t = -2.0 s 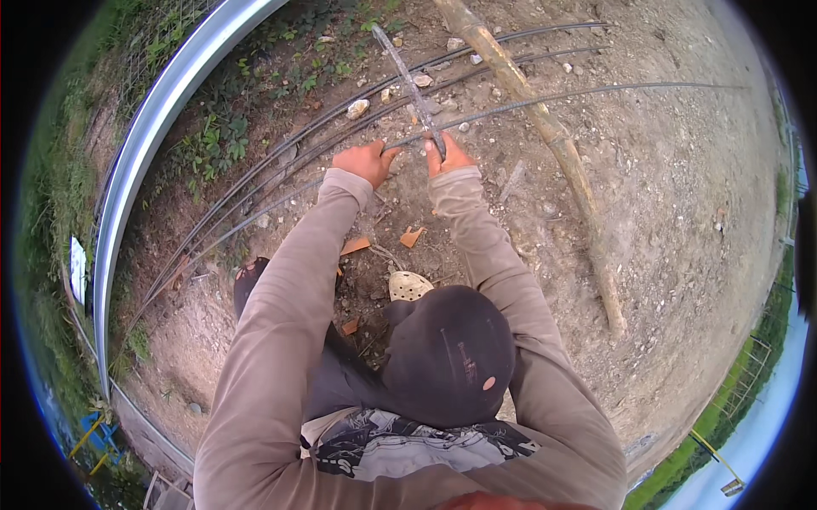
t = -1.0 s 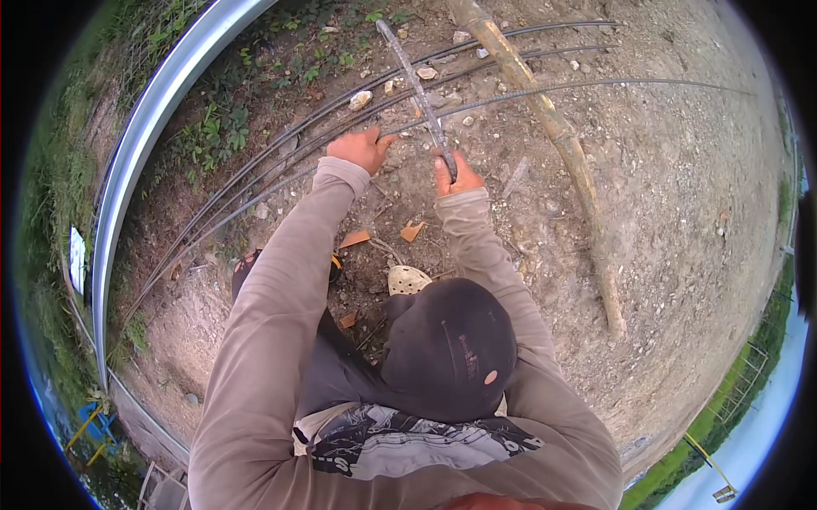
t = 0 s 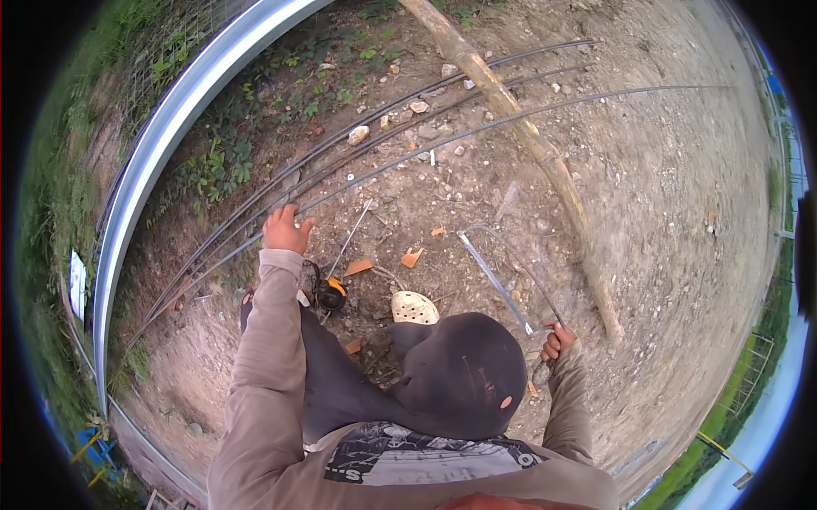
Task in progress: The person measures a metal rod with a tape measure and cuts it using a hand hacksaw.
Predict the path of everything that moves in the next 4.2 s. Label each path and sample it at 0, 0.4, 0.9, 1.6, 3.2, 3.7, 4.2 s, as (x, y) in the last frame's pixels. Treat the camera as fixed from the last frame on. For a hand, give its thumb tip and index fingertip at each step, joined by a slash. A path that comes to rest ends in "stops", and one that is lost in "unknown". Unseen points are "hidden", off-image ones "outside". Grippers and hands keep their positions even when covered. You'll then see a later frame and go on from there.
hand hacksaw: (517, 287) (468, 253) stops
long steel rebar rod: (517, 116) (539, 133) (533, 178) (597, 169) (569, 148) (578, 142) (568, 111)
short steel rebar piece: hidden hidden hidden hidden hidden (129, 307) (242, 298)
left hand: (318, 218)/(302, 206) (300, 239)/(285, 251) (205, 355)/(200, 371) (170, 378)/(176, 368) unknown
right hand: (559, 321)/(547, 323) (514, 210)/(514, 197) (603, 130)/(589, 144) (570, 154)/(551, 161) (507, 160)/(491, 171) (514, 145)/(502, 156) (489, 137)/(477, 143)

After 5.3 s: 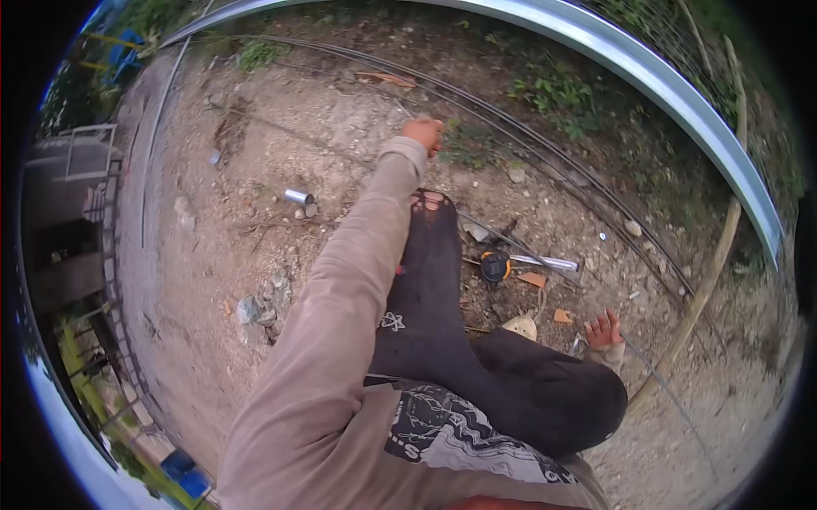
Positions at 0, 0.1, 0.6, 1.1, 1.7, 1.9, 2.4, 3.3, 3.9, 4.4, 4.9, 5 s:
long steel rebar rod: (669, 395) (666, 370) (675, 380) stops
second long steel rebar rod: (619, 237) (619, 237) (619, 237) (619, 237) (605, 241) (600, 241) (596, 230) (596, 250) (571, 233) (561, 225) (568, 264) (566, 246)
left hand: (424, 126)/(426, 127) (408, 114)/(411, 120) (523, 165)/(515, 159) (575, 175)/(578, 168) (478, 137)/(483, 133) (521, 181)/(512, 168) (509, 162)/(503, 156) (494, 156)/(476, 146) (494, 165)/(480, 152) (506, 182)/(484, 172) (491, 209)/(473, 205) (449, 176)/(434, 173)
right hand: (613, 316)/(602, 305) (592, 308)/(586, 296) (549, 279)/(558, 275) (535, 280)/(543, 266) (538, 337)/(542, 329) (540, 345)/(541, 340) (522, 328)/(522, 322) (621, 282)/(629, 289) (614, 280)/(622, 295) (628, 286)/(637, 291) (621, 306)/(629, 311) (597, 273)/(604, 280)

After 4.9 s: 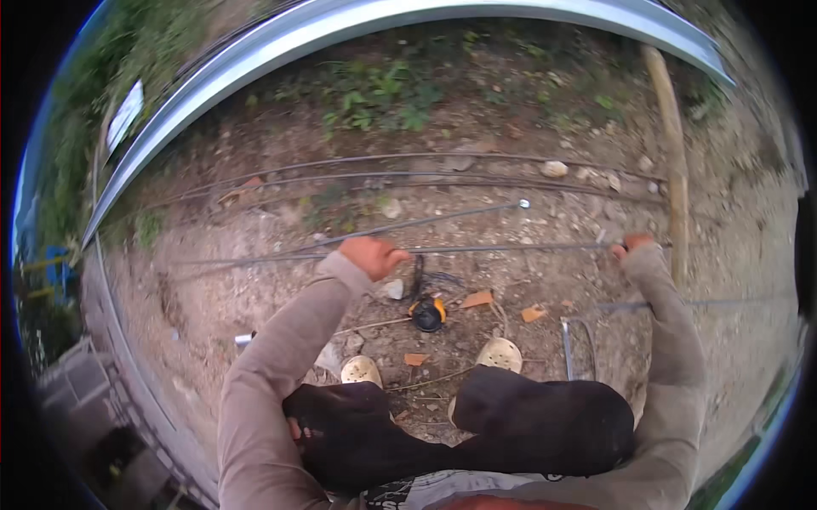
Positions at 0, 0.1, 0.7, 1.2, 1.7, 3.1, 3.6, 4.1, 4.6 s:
second long steel rebar rod: (523, 247) (493, 241) (471, 249) (437, 331) (441, 355) (428, 338) (546, 294) (605, 301) (611, 279)
left hand: (403, 255)/(387, 259) (344, 251)/(332, 255) (326, 246)/(312, 246) (342, 312)/(324, 311) (327, 330)/(308, 328) (306, 301)/(286, 298) (354, 323)/(317, 326) (387, 326)/(367, 309) (439, 276)/(441, 257)
right hand: (610, 250)/(623, 246) (558, 241)/(574, 237) (536, 242)/(550, 245) (525, 334)/(527, 337) (499, 371)/(498, 367) (491, 391)/(491, 387) (624, 292)/(633, 297) (469, 328)/(474, 323) (680, 309)/(686, 275)

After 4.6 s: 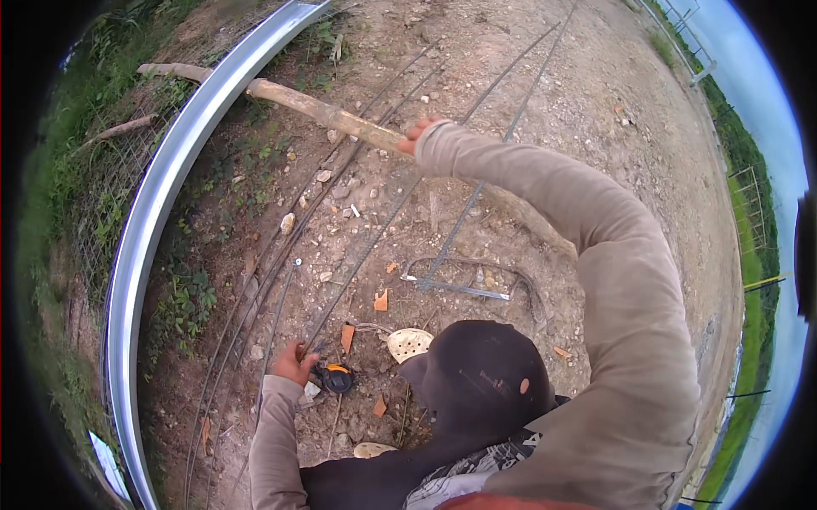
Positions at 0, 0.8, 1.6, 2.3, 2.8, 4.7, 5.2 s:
long steel rebar rod: (513, 125) (513, 125) (513, 125) (513, 125) (512, 125) (467, 105) (467, 105)
second long steel rebar rod: (389, 221) (454, 205) (452, 204) (437, 156) (427, 176) (446, 114) (446, 114)
left hand: (309, 356)/(300, 346) (301, 409)/(283, 397) (332, 381)/(317, 405) (390, 233)/(372, 232) (286, 404)/(281, 413) outside (269, 441)/(281, 446)
right hand: (435, 164)/(411, 147) (513, 114)/(517, 90) (486, 132)/(514, 136) (484, 103)/(500, 98) (483, 193)/(494, 196) (569, 422)/(571, 429) (646, 385)/(640, 394)

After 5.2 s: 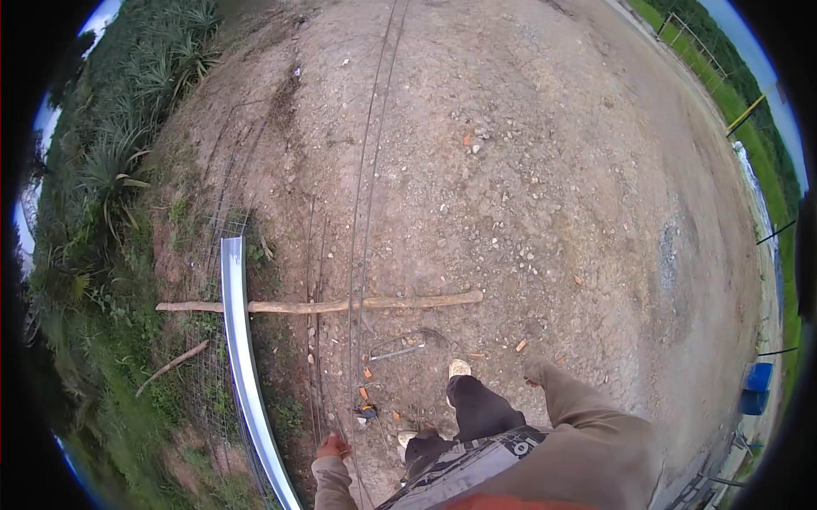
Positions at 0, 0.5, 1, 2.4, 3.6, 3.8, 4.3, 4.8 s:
long steel rebar rod: (377, 159) (377, 159) (377, 159) (377, 159) outside outside (406, 11) outside
left hand: (335, 438)/(340, 439) (360, 392)/(363, 396) (344, 176)/(347, 183) (399, 2)/(399, 6) (419, 8)/(415, 11) (417, 9)/(414, 12) (407, 25)/(403, 27) (409, 14)/(404, 16)
right hand: (525, 370)/(523, 376) (474, 261)/(473, 268) (538, 173)/(537, 179) (473, 5)/(480, 8) outside stops

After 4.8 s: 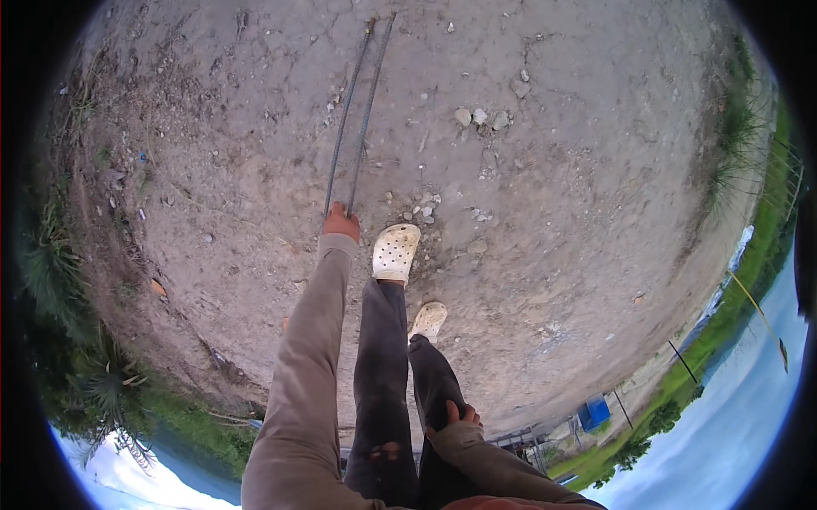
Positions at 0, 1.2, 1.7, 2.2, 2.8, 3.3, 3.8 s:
long steel rebar rod: (357, 166) (352, 255) (352, 255) (352, 255) (367, 81) (380, 79) (380, 79)
second long steel rebar rod: (333, 166) (352, 111) (349, 113) (364, 100) (357, 84) (366, 78) (314, 308)
left hand: (357, 214)/(343, 208) (350, 136)/(348, 150) (350, 134)/(347, 146) (360, 119)/(350, 124) (366, 116)/(353, 115) (372, 118)/(358, 119) (373, 316)/(360, 309)

